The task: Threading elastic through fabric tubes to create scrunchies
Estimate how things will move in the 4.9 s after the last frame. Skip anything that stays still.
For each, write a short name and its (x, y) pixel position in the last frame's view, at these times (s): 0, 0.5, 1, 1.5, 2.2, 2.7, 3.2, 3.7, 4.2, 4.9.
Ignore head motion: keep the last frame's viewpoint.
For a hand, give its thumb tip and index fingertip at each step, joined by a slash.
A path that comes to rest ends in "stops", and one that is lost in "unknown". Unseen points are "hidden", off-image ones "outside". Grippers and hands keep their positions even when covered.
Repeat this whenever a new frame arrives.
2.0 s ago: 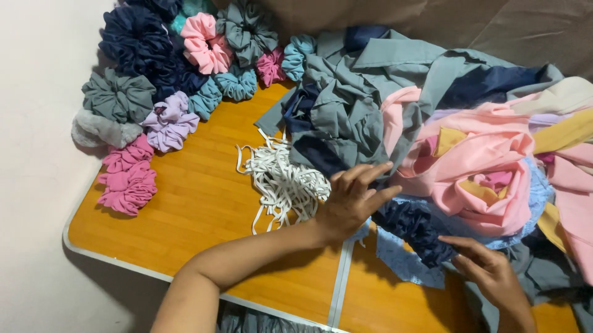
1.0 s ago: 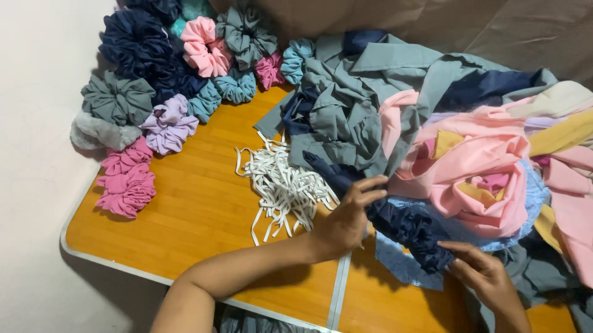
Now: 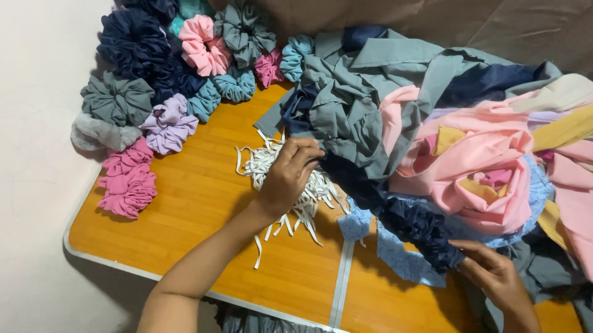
navy satin fabric tube: (393, 211) (393, 220) (393, 224) (391, 222) (385, 220) (385, 219) (386, 224) (379, 224) (384, 205) (338, 184)
left hand: (316, 163)/(322, 152) (312, 183)/(311, 186) (310, 198)/(310, 193) (320, 195)/(314, 192) (311, 197)/(307, 184) (313, 195)/(299, 189) (311, 215)/(300, 211) (305, 204)/(290, 193) (290, 175)/(287, 159) (220, 137)/(211, 118)
right hand: (463, 260)/(451, 245) (464, 262)/(450, 247) (468, 264)/(455, 250) (463, 262)/(449, 249) (462, 261)/(448, 247) (463, 260)/(449, 247) (462, 258)/(449, 246) (461, 260)/(450, 249) (484, 259)/(473, 249) (494, 272)/(481, 264)

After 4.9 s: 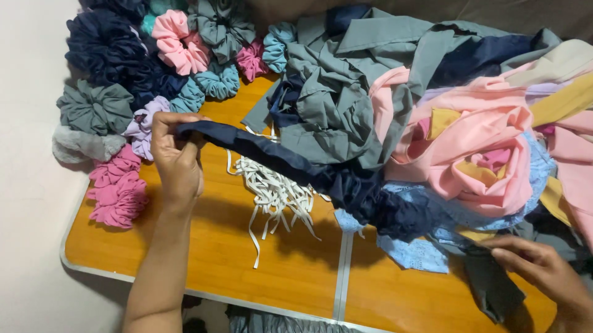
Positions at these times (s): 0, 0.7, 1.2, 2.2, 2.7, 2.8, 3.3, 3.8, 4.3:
navy satin fabric tube: (329, 179) (232, 144) (310, 162) (300, 160) (298, 160) (347, 194) (352, 190) (357, 188) (358, 173)
left hand: (201, 141)/(187, 122) (176, 137)/(153, 119) (309, 173)/(301, 165) (361, 203)/(358, 203) (356, 211)/(348, 204) (347, 194)/(339, 194) (346, 196)/(336, 196) (342, 190)/(341, 194) (325, 165)/(308, 152)
right hand: (496, 254)/(483, 247) (535, 270)/(522, 265) (443, 235)/(457, 214) (387, 189)/(383, 189) (375, 181)/(360, 182) (370, 195)/(353, 190) (386, 173)/(371, 159) (389, 181)/(374, 175) (399, 186)/(395, 171)

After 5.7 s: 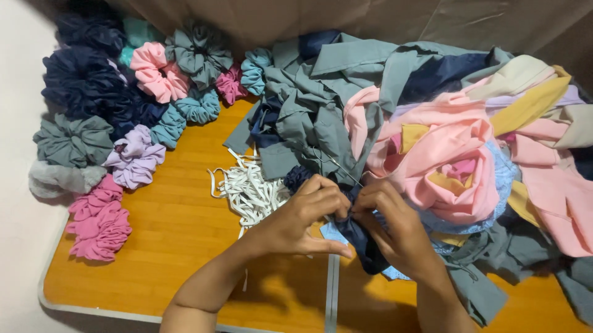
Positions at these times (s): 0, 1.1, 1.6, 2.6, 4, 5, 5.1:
navy satin fabric tube: (357, 231) (342, 214) (338, 199) (267, 177) (258, 163) (281, 154) (280, 150)
long wire threading tool: (350, 175) (350, 175) (350, 175) hidden (398, 208) (397, 214) (397, 214)
left hand: (350, 258)/(341, 222) (336, 220)/(312, 213) (303, 191)/(284, 177) (180, 163)/(189, 158) (190, 135)/(155, 106) (330, 224)/(337, 159) (325, 193)/(330, 170)
right hand: (359, 211)/(357, 213) (349, 221)/(347, 190) (368, 215)/(369, 206) (364, 220)/(363, 204) (346, 187)/(347, 185) (343, 179)/(344, 178) (333, 180)/(335, 180)

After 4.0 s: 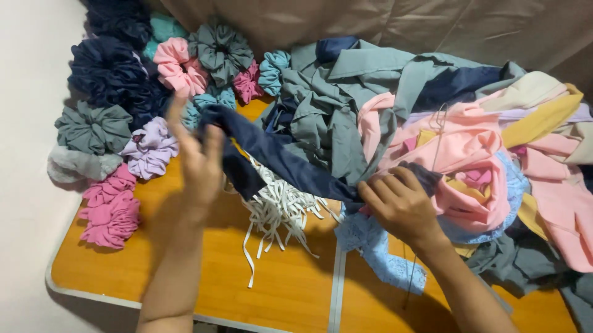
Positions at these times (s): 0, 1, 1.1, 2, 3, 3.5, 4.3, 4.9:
navy satin fabric tube: (278, 157) (297, 152) (295, 148) (305, 152) (267, 156) (265, 170) (274, 169) (230, 114)
left hand: (216, 125)/(184, 94) (340, 224)/(352, 160) (335, 194)/(342, 171) (313, 186)/(335, 163) (211, 148)/(235, 127) (355, 236)/(368, 157) (259, 162)/(293, 143) (190, 67)/(215, 47)
right hand: (363, 187)/(363, 185) (358, 179)/(359, 179) (348, 180)/(349, 181) (360, 176)/(359, 174) (468, 176)/(468, 171) (370, 183)/(360, 171) (339, 181)/(342, 147) (387, 186)/(387, 190)

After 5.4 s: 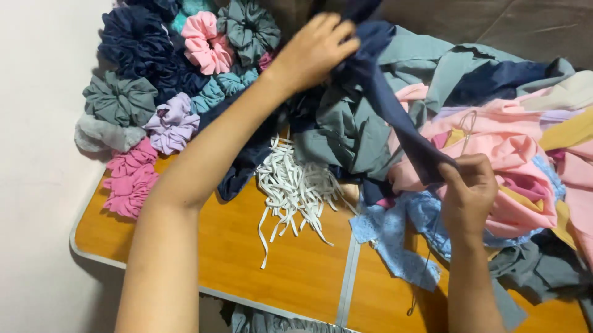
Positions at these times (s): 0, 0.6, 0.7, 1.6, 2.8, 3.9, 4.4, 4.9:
navy satin fabric tube: (357, 74) (317, 85) (312, 83) (290, 102) stops
long wire threading tool: (441, 213) (441, 213) (441, 213) (441, 213) (439, 210) (404, 218) (403, 221) (404, 226)
white elastic strip: hidden hidden hidden hidden (372, 184) (362, 156) (370, 155) (372, 155)
left hand: (333, 53)/(351, 43) (317, 132)/(316, 95) (332, 128)/(328, 104) (337, 160)/(344, 120) (386, 193)/(398, 176) (363, 156)/(359, 146) (368, 159)/(368, 150) (367, 161)/(362, 156)
right hand: (444, 163)/(457, 167) (419, 176)/(433, 179) (407, 180)/(424, 182) (347, 209)/(354, 204) (448, 164)/(464, 146) (385, 201)/(381, 176) (387, 197)/(384, 173) (374, 154)/(373, 162)

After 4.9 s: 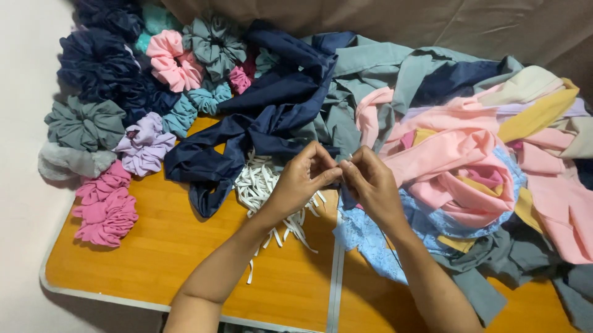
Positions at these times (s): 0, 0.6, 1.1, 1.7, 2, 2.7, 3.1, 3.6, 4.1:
long wire threading tool: (378, 231) (378, 219) (372, 217) (368, 222) (366, 224) (363, 224) (363, 226) stops
white elastic strip: (344, 163) (338, 153) (330, 150) (327, 152) (329, 152) (329, 162) (328, 163) (324, 150) (331, 158)
left hand: (340, 170)/(335, 164) (343, 161)/(352, 151) (324, 149)/(336, 150) (327, 149)/(333, 142) (331, 155)/(326, 145) (328, 160)/(328, 157) (330, 161)/(332, 158) (326, 153)/(325, 149) (335, 170)/(324, 154)
right hand: (346, 162)/(346, 170) (352, 153)/(351, 159) (348, 153)/(348, 153) (339, 158)/(339, 159) (337, 159)/(336, 157) (330, 152)/(330, 149) (327, 151)/(326, 144) (328, 161)/(329, 155) (335, 163)/(333, 159)

